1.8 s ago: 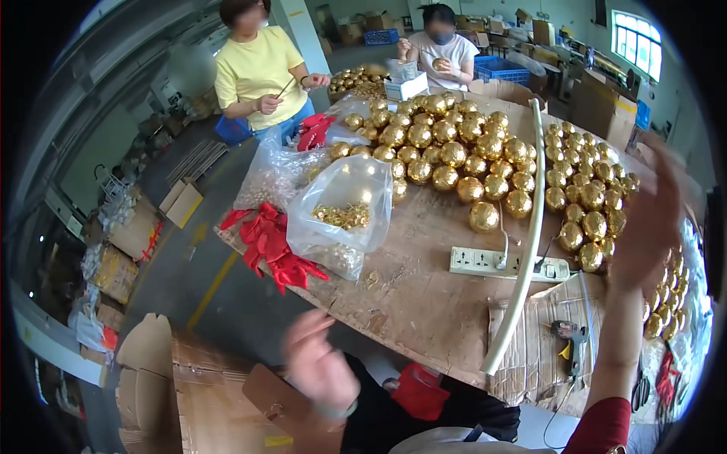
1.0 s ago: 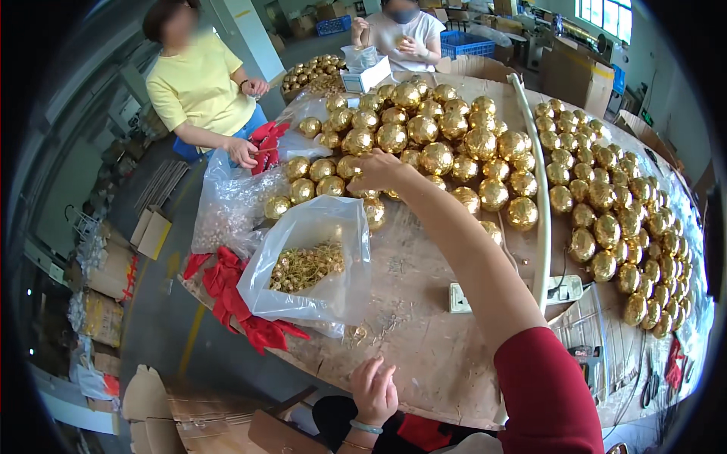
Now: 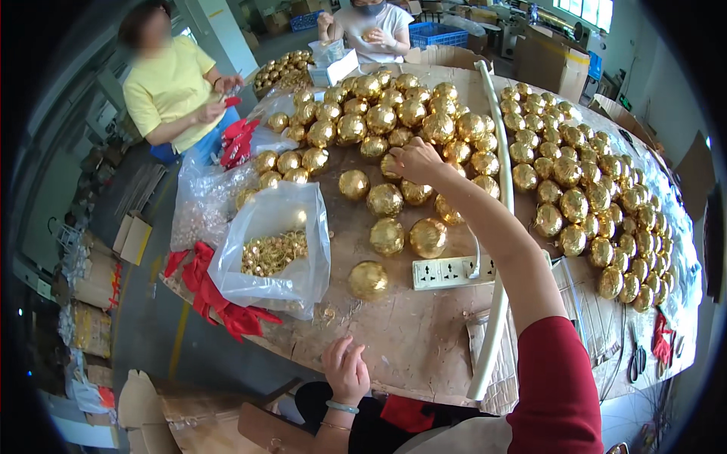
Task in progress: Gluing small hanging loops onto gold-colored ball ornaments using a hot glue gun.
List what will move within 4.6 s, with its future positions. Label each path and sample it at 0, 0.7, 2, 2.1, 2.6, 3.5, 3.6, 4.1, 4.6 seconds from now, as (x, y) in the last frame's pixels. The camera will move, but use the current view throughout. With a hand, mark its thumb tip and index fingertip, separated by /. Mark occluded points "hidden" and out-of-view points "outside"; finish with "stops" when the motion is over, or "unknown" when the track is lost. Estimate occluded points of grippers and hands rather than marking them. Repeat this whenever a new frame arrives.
gold ball ornament: (368, 279) (385, 281) (402, 325) (399, 326) (394, 335) stops
gold ball ornament: (394, 166) (416, 207) stops
small gold hanging loop: (326, 313) (326, 313) (331, 300) (330, 301) (346, 329) (349, 334) (350, 335) (361, 341) (370, 361)
left hand: (358, 355)/(361, 347) (362, 346)/(365, 337) (331, 297)/(326, 294) (330, 297)/(326, 294) (343, 325)/(342, 309) (339, 328)/(342, 327) (340, 328)/(343, 328) (346, 339)/(350, 330) (373, 353)/(364, 342)
right hand: (388, 169)/(394, 155) (407, 299)/(374, 266) (420, 336)/(390, 304) (420, 335)/(390, 304) (360, 324)/(338, 312) (375, 323)/(367, 313) (374, 326)/(367, 313) (371, 330)/(364, 320) (385, 351)/(378, 343)

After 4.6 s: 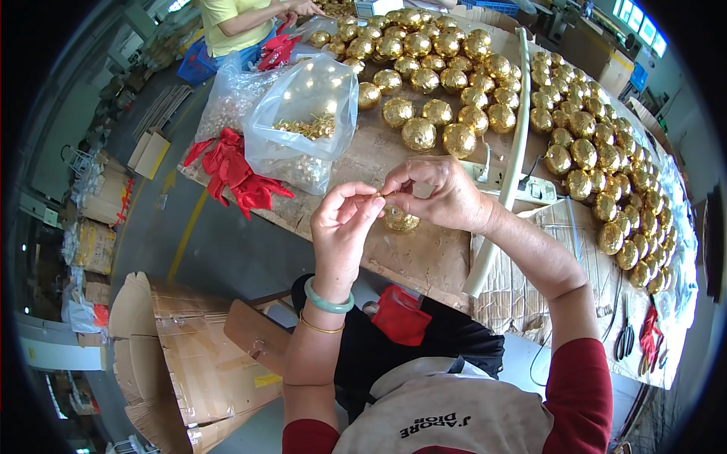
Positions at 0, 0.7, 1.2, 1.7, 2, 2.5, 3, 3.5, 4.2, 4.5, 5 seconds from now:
small gold hanging loop: (379, 194) (386, 197) (401, 168) hidden hidden hidden hidden hidden hidden hidden hidden
bunch of gold hanging loops: hidden hidden hidden hidden hidden (311, 121) (325, 94) (378, 100) (383, 168) stops
left hand: (381, 200)/(375, 187) (384, 204)/(379, 185) (372, 203)/(364, 185) (351, 211)/(349, 208) (358, 217)/(355, 212) (356, 216)/(354, 211) (355, 217)/(353, 214) (351, 213)/(350, 210) (347, 213)/(348, 210) (348, 212)/(348, 209) (379, 211)/(366, 191)
right hand: (392, 204)/(388, 193) (402, 202)/(397, 192) (406, 172)/(401, 164) (341, 109)/(338, 105) (329, 134)/(316, 132) (301, 107)/(298, 101) (316, 80)/(315, 76) (370, 81)/(362, 76) (400, 164)/(390, 160) (439, 151)/(431, 144) (558, 253)/(558, 240)

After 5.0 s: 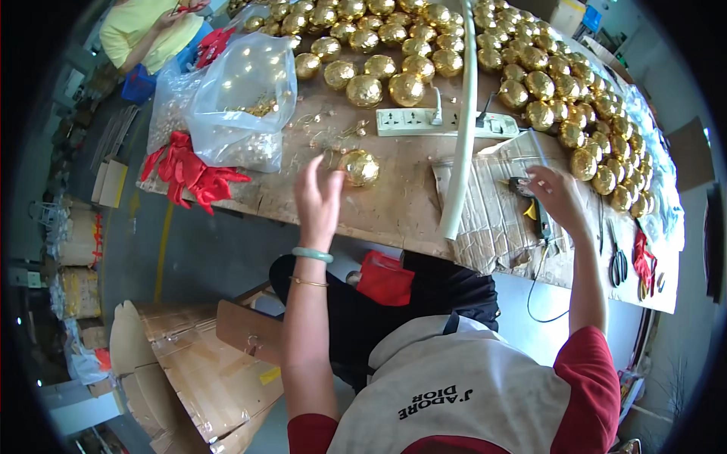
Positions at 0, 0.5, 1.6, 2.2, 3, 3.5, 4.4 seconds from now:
gold ball ornament: (359, 169) (357, 170) (362, 217) (366, 215) (371, 214) (366, 217) (316, 234)
hot glue gun: (530, 199) (530, 197) (445, 227) (443, 229) (451, 229) (447, 223) (543, 184)
left hand: (336, 175)/(319, 158) (366, 188)/(338, 155) (391, 230)/(339, 194) (394, 231)/(346, 193) (398, 229)/(349, 192) (395, 230)/(344, 194) (339, 241)/(294, 217)
right hand: (530, 185)/(528, 172) (527, 216)/(542, 218) (457, 255)/(464, 231) (458, 253)/(462, 229) (468, 251)/(467, 228) (463, 249)/(465, 225) (539, 208)/(529, 202)

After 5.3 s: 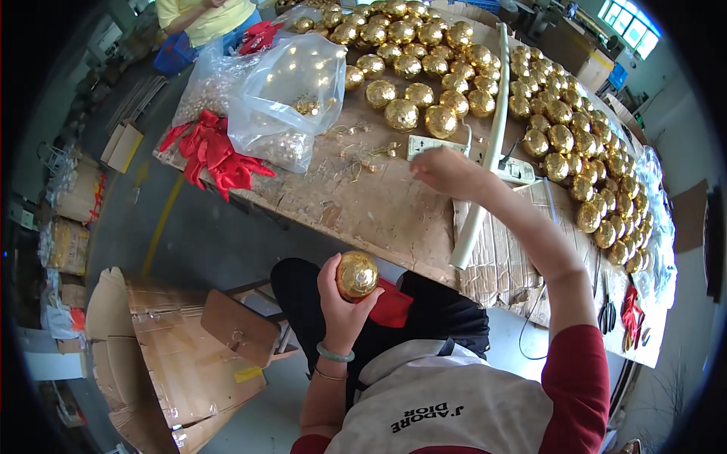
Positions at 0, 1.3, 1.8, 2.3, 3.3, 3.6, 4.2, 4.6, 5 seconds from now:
gold ball ornament: (357, 274) (355, 272) (350, 252) (386, 238) (389, 236) (391, 236) (389, 238) (391, 243) (393, 249)
small gold hanging loop: (393, 148) (432, 122) (431, 148) (410, 207) (420, 229) (416, 233) (410, 235) (404, 237) (412, 247)
left hand: (377, 288)/(339, 257) (378, 289)/(338, 253) (381, 279)/(329, 223) (392, 279)/(374, 192) (409, 257)/(377, 208) stops
right hand: (421, 172)/(416, 168) (433, 132)/(419, 119) (435, 153)/(435, 145) (424, 217)/(412, 209) (439, 228)/(430, 219) (434, 234)/(424, 223) (430, 240)/(420, 227) (425, 247)/(420, 235) (417, 248)/(418, 240)

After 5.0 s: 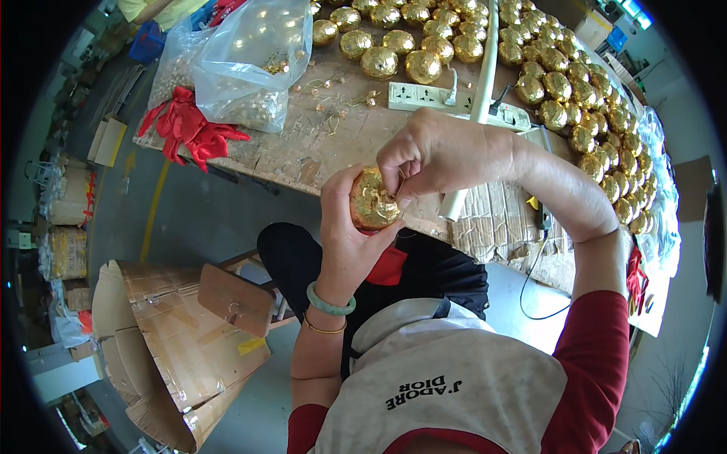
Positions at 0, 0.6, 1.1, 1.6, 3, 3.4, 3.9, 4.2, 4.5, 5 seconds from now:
gold ball ornament: (374, 201) (375, 197) (378, 206) (381, 209) (379, 197) (377, 197) (382, 196) (385, 188) (385, 193) (365, 211)
small gold hanging loop: (391, 196) (383, 192) (391, 202) (393, 205) (388, 190) (384, 186) (392, 176) (399, 165) (397, 173) hidden
left hand: (398, 220)/(364, 167) (401, 220)/(357, 164) (407, 223)/(366, 168) (410, 226)/(370, 174) (408, 216)/(368, 166) (406, 216)/(366, 168) (405, 216)/(367, 167) (411, 216)/(372, 161) (409, 220)/(373, 163) (389, 236)/(358, 175)
right hand: (398, 198)/(398, 189) (399, 208)/(385, 178) (402, 212)/(390, 193) (405, 214)/(395, 198) (396, 199)/(382, 182) (392, 187)/(375, 175) (399, 183)/(386, 172) (408, 171)/(390, 151) (409, 176)/(390, 164) (400, 203)/(376, 183)

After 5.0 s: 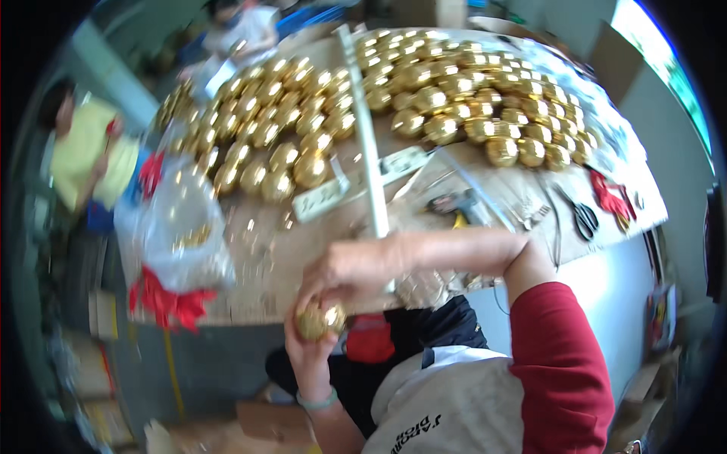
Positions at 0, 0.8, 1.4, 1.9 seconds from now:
gold ball ornament: (319, 319) (484, 82) (422, 70) (422, 70)
left hand: (338, 334)/(301, 293) (323, 335)/(294, 314) (303, 308)/(288, 287) (291, 196)/(268, 173)
right hand: (334, 306)/(306, 302) (475, 104)/(484, 68) (488, 227)/(498, 216) (480, 231)/(489, 215)

